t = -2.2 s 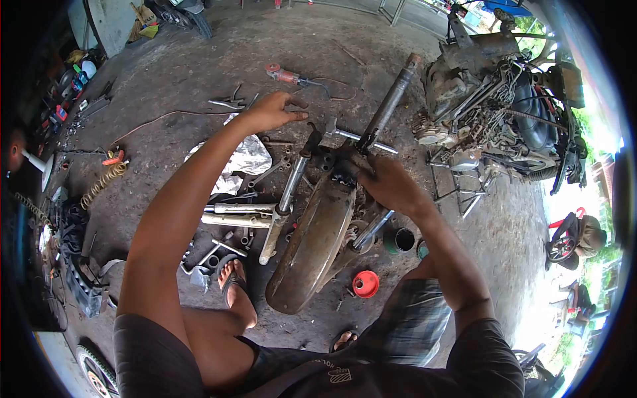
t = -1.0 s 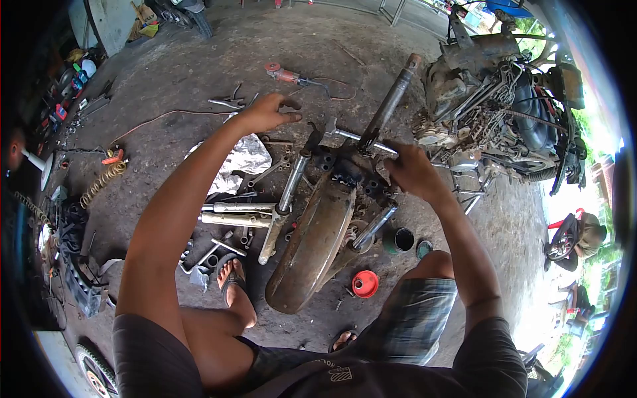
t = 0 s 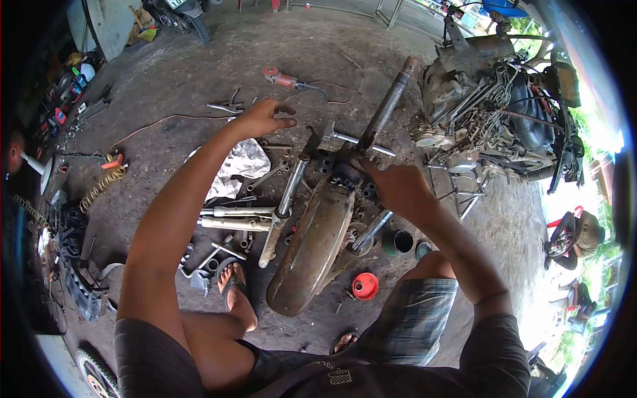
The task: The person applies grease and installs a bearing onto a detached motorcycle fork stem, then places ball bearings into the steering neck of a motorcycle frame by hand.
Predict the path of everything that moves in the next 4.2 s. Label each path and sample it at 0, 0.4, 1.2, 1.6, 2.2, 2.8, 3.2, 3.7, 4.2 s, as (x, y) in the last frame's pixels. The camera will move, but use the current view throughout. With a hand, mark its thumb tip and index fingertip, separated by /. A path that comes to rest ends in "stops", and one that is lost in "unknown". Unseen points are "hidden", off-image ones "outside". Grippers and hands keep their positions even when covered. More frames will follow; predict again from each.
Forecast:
steel bearing race ring: (358, 287) (358, 287) (358, 287) (358, 287) (361, 287) (439, 201) (407, 185) (390, 156) (406, 137)
caged ball bearing ring: hidden hidden hidden hidden hidden (441, 201) (411, 185) (394, 157) (410, 137)
left hand: (295, 126)/(293, 115) (292, 128)/(291, 116) (293, 115)/(294, 104) (304, 83)/(304, 73) (309, 90)/(308, 80) (405, 145)/(411, 132) (407, 187)/(405, 174) (392, 155)/(388, 147) (404, 135)/(400, 134)
right hand: (382, 185)/(363, 157) (388, 148)/(380, 138) (418, 149)/(417, 144) (387, 271)/(385, 263) (364, 283)/(367, 272) (447, 201)/(453, 181) (416, 187)/(430, 164) (432, 196)/(434, 183) (410, 159)/(422, 122)

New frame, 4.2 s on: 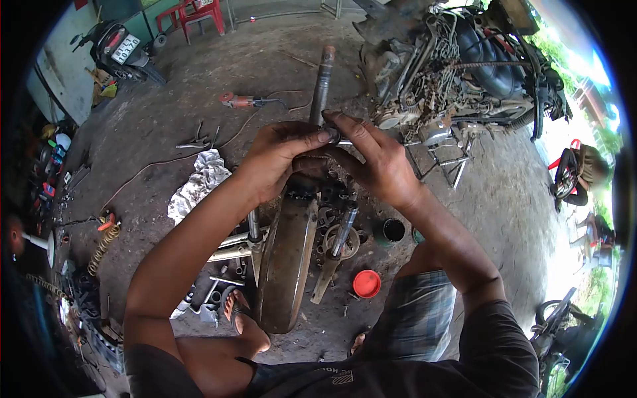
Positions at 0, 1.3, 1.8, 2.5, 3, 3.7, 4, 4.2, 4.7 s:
steel bearing race ring: (331, 134) (328, 117) (337, 43) (330, 44) (319, 51) (325, 71) (325, 70) (325, 72) (332, 31)
caged ball bearing ring: (331, 134) (321, 121) (289, 117) (282, 123) (281, 125) (271, 126) stops
left hand: (324, 134)/(326, 134) (310, 116)/(318, 118) (279, 107)/(285, 110) (273, 114)/(279, 115) (273, 114)/(279, 115) (262, 115)/(269, 117) stops
right hand: (339, 158)/(334, 115) (338, 126)/(351, 95) (335, 43)/(354, 24) (330, 41)/(332, 40) (315, 52)/(316, 45) (316, 75)/(328, 61) (315, 79)/(328, 62) (315, 77)/(328, 57) (323, 36)/(338, 19)

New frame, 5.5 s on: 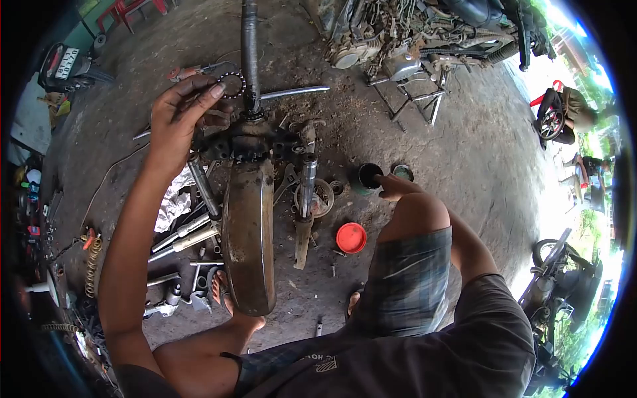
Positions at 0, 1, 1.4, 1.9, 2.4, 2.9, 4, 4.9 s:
caged ball bearing ring: (231, 86) (232, 88) (224, 78) (170, 43) hidden hidden hidden hidden
left hand: (215, 87)/(218, 83) (217, 94)/(220, 87) (209, 83)/(212, 79) (163, 32)/(170, 29) unknown
right hand: (383, 193)/(374, 181) (377, 182)/(381, 185) (387, 160)/(387, 165) (382, 115)/(353, 105) unknown

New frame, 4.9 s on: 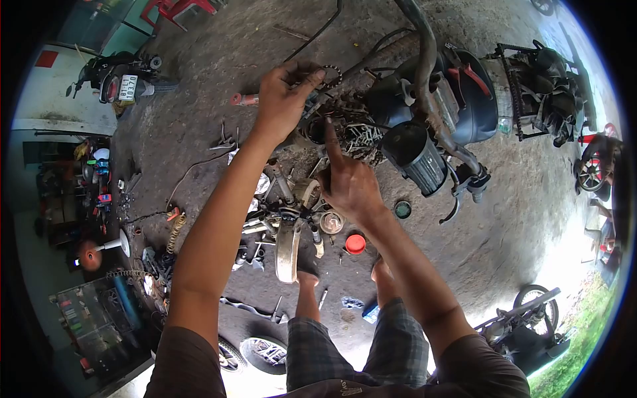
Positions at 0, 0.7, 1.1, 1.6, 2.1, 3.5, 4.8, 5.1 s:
caged ball bearing ring: (329, 77) (328, 77) (328, 77) (328, 76) (328, 76) (327, 75) (320, 132) (320, 131)
left hand: (322, 73)/(319, 71) (320, 74)/(317, 73) (320, 74)/(316, 74) (319, 73)/(315, 73) (319, 74)/(315, 73) (317, 72)/(316, 72) (312, 126)/(322, 117) (310, 127)/(322, 118)
right hand: (332, 171)/(334, 123) (347, 172)/(338, 130) (348, 175)/(336, 131) (345, 165)/(333, 123) (343, 162)/(330, 119) (309, 177)/(316, 125) (340, 171)/(344, 134) (335, 176)/(329, 137)

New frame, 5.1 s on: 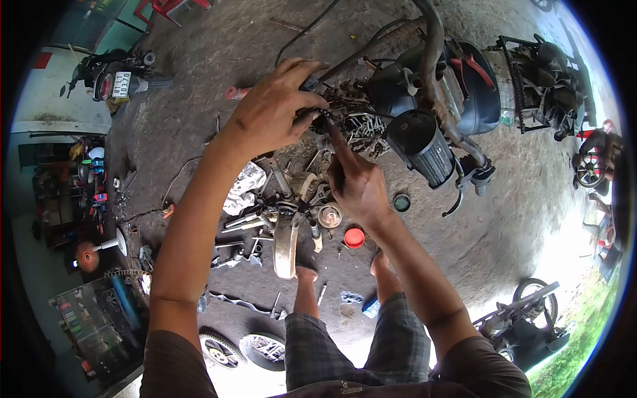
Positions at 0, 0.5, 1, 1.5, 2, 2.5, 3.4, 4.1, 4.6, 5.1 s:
left hand: (309, 116)/(323, 106) (302, 111)/(316, 96) (302, 256)/(301, 249) (317, 290)/(316, 281) (320, 280)/(317, 269) (284, 72)/(279, 64) (319, 54)/(312, 57) stops
right hand: (336, 167)/(330, 126) (345, 157)/(346, 129) (349, 169)/(330, 121) (344, 162)/(327, 119) (351, 166)/(329, 121) (347, 174)/(331, 130) (342, 169)/(332, 129) (350, 163)/(337, 123) (342, 165)/(342, 121) (331, 190)/(318, 148)

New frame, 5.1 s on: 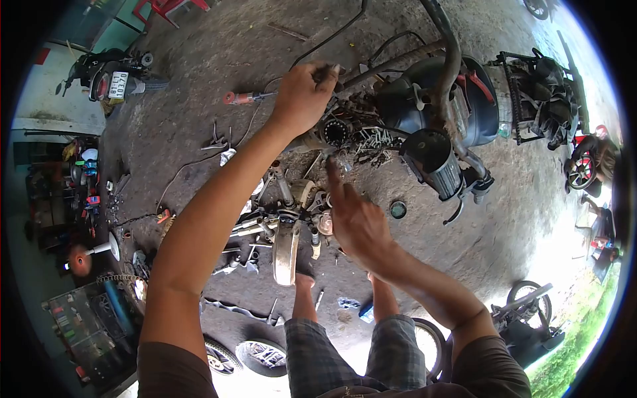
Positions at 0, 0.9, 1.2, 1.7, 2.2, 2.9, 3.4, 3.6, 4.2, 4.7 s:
right hand: (344, 201)/(334, 161) (338, 150)/(336, 132) (339, 148)/(339, 130) (341, 141)/(338, 125) (340, 141)/(339, 128) (333, 143)/(341, 132) (334, 138)/(347, 130) (333, 139)/(346, 132) (337, 134)/(349, 129) (330, 138)/(344, 132)

